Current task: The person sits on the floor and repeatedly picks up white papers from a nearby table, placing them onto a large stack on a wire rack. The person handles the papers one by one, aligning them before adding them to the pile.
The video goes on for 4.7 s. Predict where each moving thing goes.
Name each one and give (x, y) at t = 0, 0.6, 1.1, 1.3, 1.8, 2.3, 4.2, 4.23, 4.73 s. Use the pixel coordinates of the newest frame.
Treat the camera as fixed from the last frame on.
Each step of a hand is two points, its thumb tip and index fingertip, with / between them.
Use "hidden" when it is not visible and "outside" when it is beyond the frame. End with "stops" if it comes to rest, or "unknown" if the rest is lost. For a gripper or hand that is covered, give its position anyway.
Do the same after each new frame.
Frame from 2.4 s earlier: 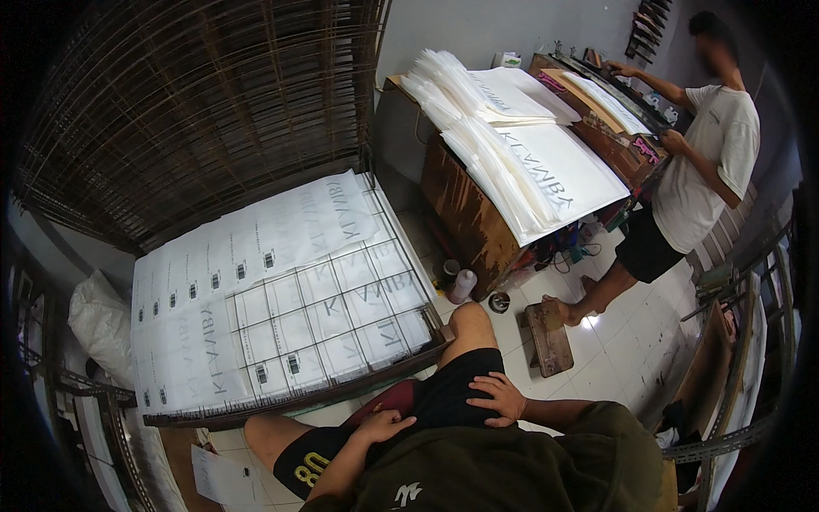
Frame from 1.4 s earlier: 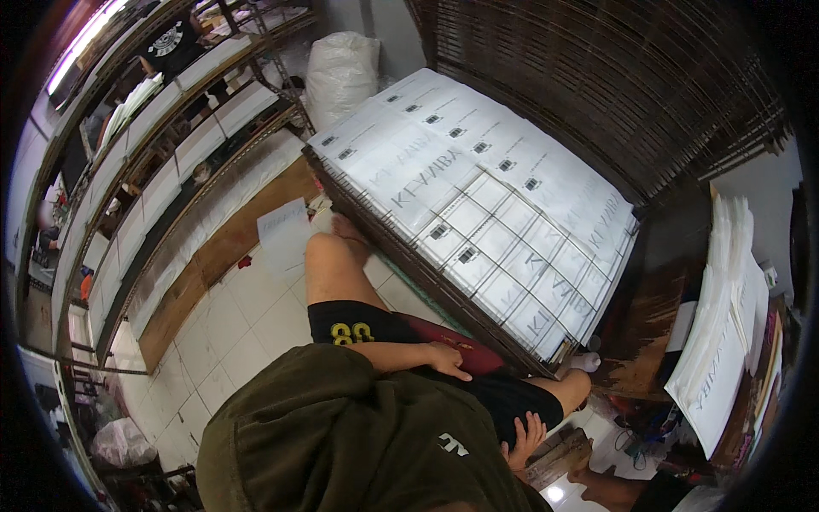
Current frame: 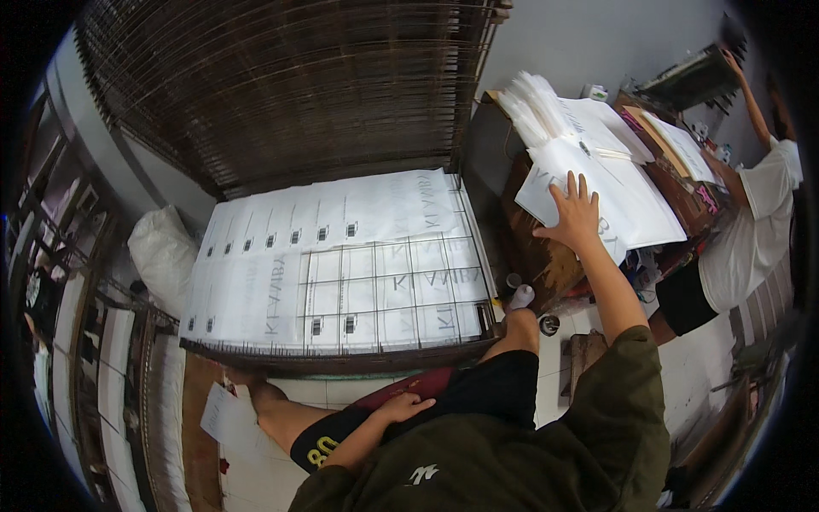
white paper sheet printed KLAMBY: (566, 211) (606, 185) (507, 168) (368, 202) (251, 251) (294, 297) (283, 302) stops
left hand: (433, 402)/(416, 412) (444, 397)/(426, 407) (445, 392)/(433, 392) (445, 390)/(435, 389) (444, 388)/(441, 385) (445, 385)/(444, 387) (438, 385)/(439, 383) (437, 384)/(438, 383) (443, 385)/(444, 387)
right hand: (545, 229)/(555, 189) (631, 124)/(631, 124) (517, 41)/(492, 23) (377, 102)/(338, 94) (282, 179)/(250, 151) (349, 290)/(350, 264) (334, 307)/(332, 279) (334, 307)/(332, 279) (335, 305)/(341, 279)

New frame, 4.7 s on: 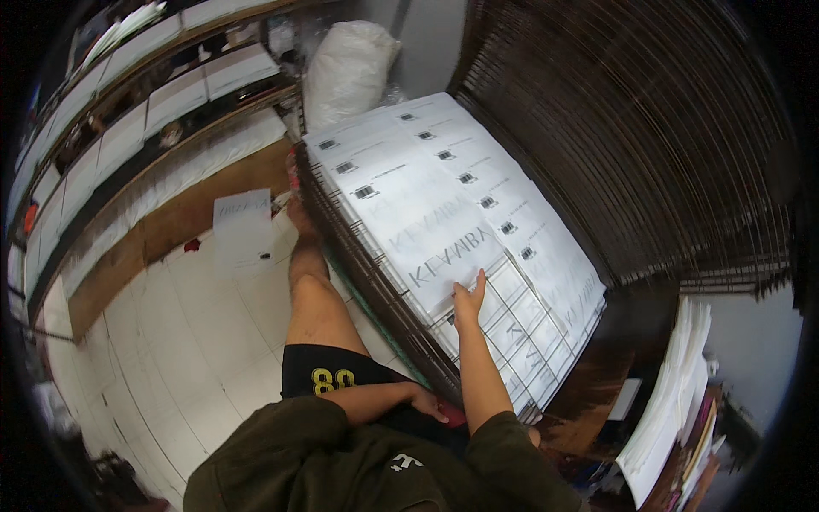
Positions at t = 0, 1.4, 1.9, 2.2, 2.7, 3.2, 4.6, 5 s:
white paper sheet printed KLAMBY: (417, 228) (411, 202) stops
white paper sheet printed KLAMBY: hidden (705, 445) (654, 375) (593, 362) (484, 234) (442, 257) stops
right hand: (457, 285)/(481, 272) (750, 422)/(755, 413) (725, 332)/(729, 285) (651, 325)/(631, 259) (556, 302)/(571, 270) (480, 318)/(501, 298) (496, 329)/(509, 318) (518, 391)/(527, 383)

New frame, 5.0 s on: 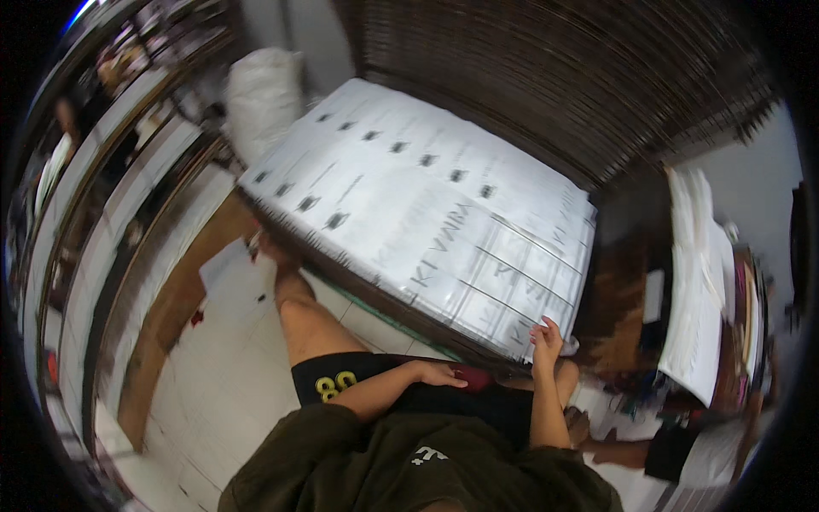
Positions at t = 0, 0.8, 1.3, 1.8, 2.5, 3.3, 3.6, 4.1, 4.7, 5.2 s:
white paper sheet printed KLAMBY: hidden hidden hidden hidden (697, 326) (671, 211) (571, 240) (464, 201) (437, 246) (435, 246)
right hand: (533, 328)/(541, 317) (556, 330)/(567, 315) (538, 347)/(561, 329) (618, 318)/(651, 305) (737, 290)/(715, 312) (722, 169)/(734, 133) (621, 160)/(589, 124) (556, 227)/(561, 189) (496, 282)/(508, 255) (496, 281)/(512, 254)

